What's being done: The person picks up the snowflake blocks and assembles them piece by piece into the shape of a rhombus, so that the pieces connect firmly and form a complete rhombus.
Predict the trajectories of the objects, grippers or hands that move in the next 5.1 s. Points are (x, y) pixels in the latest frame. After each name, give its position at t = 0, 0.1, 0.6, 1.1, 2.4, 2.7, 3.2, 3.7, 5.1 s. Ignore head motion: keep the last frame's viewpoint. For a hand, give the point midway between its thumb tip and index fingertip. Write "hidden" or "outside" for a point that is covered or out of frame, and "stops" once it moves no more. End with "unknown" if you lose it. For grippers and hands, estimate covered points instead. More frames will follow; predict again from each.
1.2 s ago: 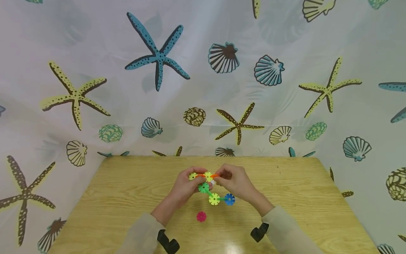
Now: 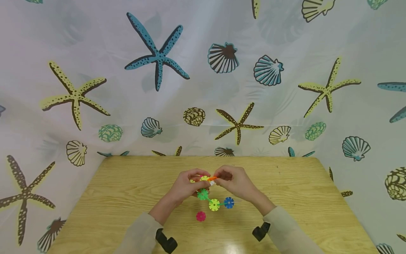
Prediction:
multicolored snowflake block chain: (203, 195) (202, 194) (198, 194) (195, 195) stops
orange snowflake block: (213, 179) (211, 178) (206, 178) (204, 180) stops
left hand: (199, 174) (198, 174) (194, 174) stops

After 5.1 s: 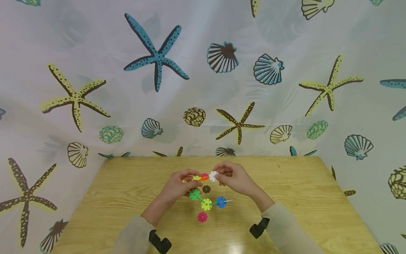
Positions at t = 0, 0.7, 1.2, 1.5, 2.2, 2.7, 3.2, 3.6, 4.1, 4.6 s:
multicolored snowflake block chain: (195, 195) (196, 195) (197, 194) (197, 195) (199, 197) stops
right hand: (203, 169) (202, 171) (201, 170) (201, 170) (201, 170) (200, 171) (206, 167) (214, 166) (223, 168) (226, 170)

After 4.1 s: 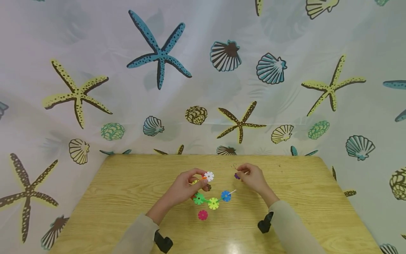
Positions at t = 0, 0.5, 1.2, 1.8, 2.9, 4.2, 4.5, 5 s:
purple snowflake block: (237, 176) (238, 175) (239, 175) (237, 175) (225, 170) (217, 177) stops
right hand: (224, 167) (226, 170) (225, 170) (225, 169) (214, 167) (208, 173) (207, 174) (204, 174)

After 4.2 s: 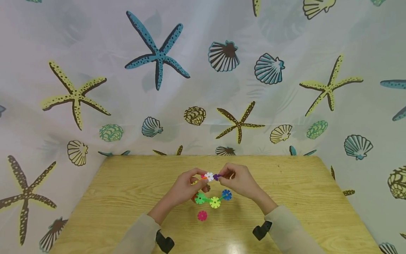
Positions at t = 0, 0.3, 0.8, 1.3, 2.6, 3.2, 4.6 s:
multicolored snowflake block chain: (200, 198) (200, 200) (199, 200) (200, 204) (192, 211) (190, 211) (191, 207)
white snowflake block: (209, 176) (209, 177) (207, 178) (204, 178) (195, 183) (194, 183) (193, 180)
purple snowflake block: (216, 177) (216, 177) (214, 178) (211, 177) (203, 185) (203, 185) (201, 180)
brown snowflake block: (206, 188) (206, 188) (206, 188) (206, 188) (206, 188) (206, 188) (213, 175)
left hand: (198, 173) (198, 174) (197, 173) (199, 173) (191, 178) (191, 178) (190, 175)
right hand: (207, 174) (206, 174) (203, 175) (201, 174) (199, 178) (197, 178) (203, 168)

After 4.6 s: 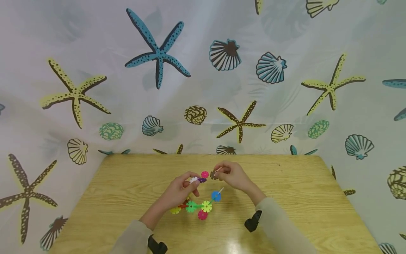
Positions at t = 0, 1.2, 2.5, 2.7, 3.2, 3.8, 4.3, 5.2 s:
brown snowflake block: (214, 175) (213, 176) (211, 180) (212, 180) (210, 181) (208, 179) (203, 180) (202, 179)
right hand: (203, 168) (203, 167) (201, 172) (201, 172) (200, 173) (200, 168) (200, 167) (195, 169)

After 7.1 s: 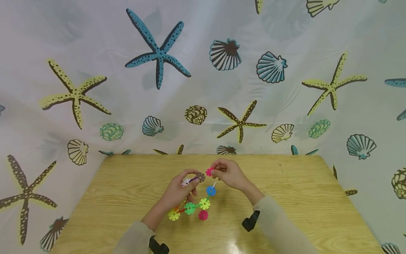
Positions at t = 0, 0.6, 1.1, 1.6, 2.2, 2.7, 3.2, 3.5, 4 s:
pink snowflake block: (210, 172) (210, 173) (212, 174) (211, 175) (210, 176) (208, 176) (203, 174) (200, 169) (193, 166)
left hand: (190, 171) (191, 171) (193, 171) (193, 173) (193, 173) (196, 174) (193, 172) (190, 168) (184, 165)
right hand: (200, 166) (201, 169) (201, 169) (201, 171) (200, 171) (198, 173) (201, 170) (204, 175) (200, 193)

